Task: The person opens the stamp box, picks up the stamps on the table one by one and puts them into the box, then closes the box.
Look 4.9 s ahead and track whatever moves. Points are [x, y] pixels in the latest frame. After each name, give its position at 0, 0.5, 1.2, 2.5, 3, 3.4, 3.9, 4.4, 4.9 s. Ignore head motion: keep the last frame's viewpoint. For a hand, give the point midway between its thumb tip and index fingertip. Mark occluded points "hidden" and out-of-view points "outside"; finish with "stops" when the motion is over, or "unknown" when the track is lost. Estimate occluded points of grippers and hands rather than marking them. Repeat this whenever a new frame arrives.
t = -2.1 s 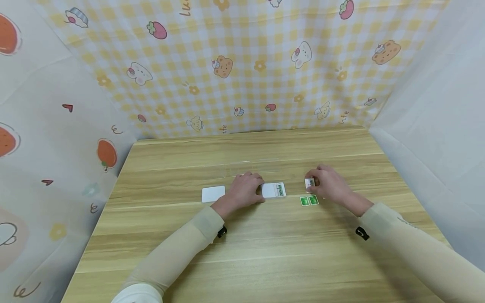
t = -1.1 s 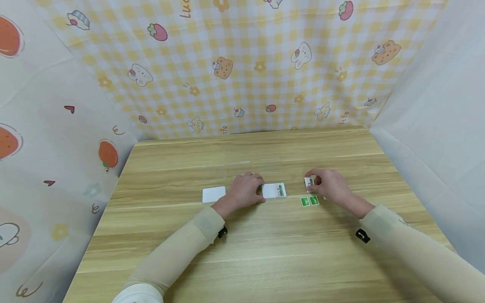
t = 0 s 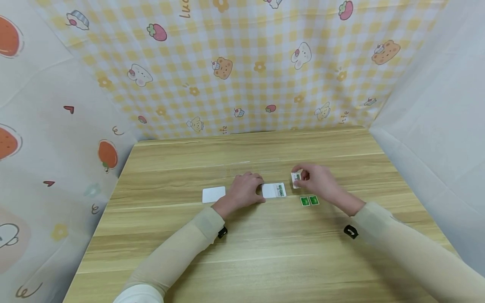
white stamp with dark green picture: [296, 179] [282, 181] [270, 185] [268, 190] stops
right hand: [291, 179] [277, 182] [264, 183] [262, 189] [262, 187] [263, 187] [266, 182] [281, 176] [298, 176]

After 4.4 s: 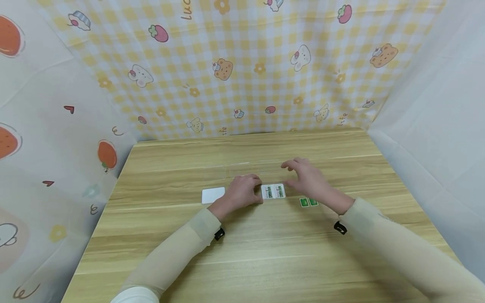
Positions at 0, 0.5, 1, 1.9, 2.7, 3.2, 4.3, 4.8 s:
yellow and orange stamp: [326, 194] [326, 194] [326, 194] [327, 194] [328, 194] [326, 194] [313, 189] [291, 184]
left hand: [260, 193] [256, 192] [248, 195] [237, 197] stops
right hand: [281, 176] [297, 176] [313, 184] [320, 194] [320, 196] [320, 196] [308, 188] [286, 183]

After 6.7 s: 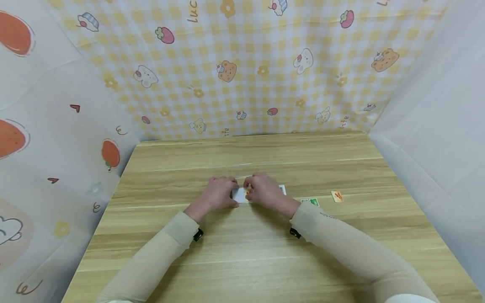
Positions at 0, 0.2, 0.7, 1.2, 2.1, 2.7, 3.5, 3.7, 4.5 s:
right hand: [243, 194] [243, 193] [242, 192] [242, 185] [261, 184] [290, 181] [328, 185] [331, 190] [333, 195]

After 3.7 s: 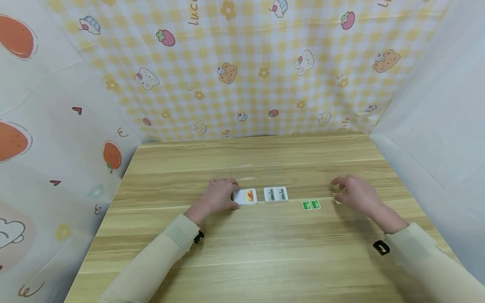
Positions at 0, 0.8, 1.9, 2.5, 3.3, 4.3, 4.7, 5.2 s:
yellow and orange stamp: [338, 198] [338, 196] [331, 191] [306, 189] [275, 191] [243, 194] stops
right hand: [333, 191] [335, 196] [327, 190] [302, 187] [272, 189] [240, 192] stops

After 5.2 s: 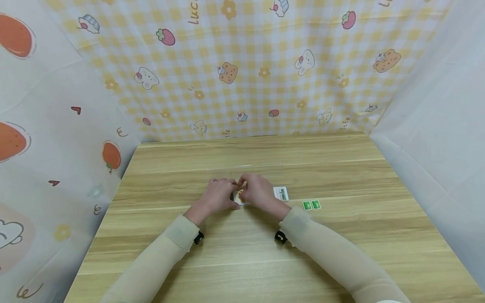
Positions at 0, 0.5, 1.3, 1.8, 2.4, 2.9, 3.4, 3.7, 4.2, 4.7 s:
green stamp with white border: [307, 205] [307, 205] [307, 205] [307, 205] [307, 205] [307, 205] [308, 204] [308, 205] [306, 205] [297, 198]
left hand: [238, 199] [238, 199] [238, 200] [237, 200] [221, 199] [204, 199] stops
right hand: [238, 192] [238, 191] [242, 182] [257, 179] [292, 192] [303, 205] [303, 207] [303, 208] [303, 208] [294, 198]

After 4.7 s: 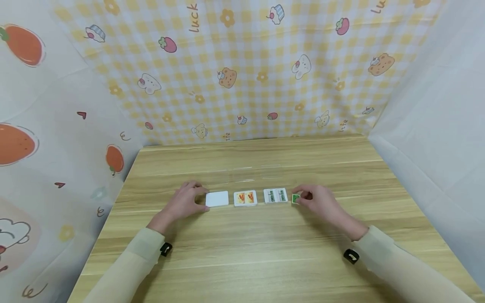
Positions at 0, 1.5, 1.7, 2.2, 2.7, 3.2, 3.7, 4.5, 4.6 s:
green stamp with white border: [296, 198] [231, 190] [225, 193] [221, 197] stops
right hand: [293, 198] [226, 190] [221, 192] [217, 197] [216, 195] [216, 194] [217, 194] [240, 195] [246, 195]

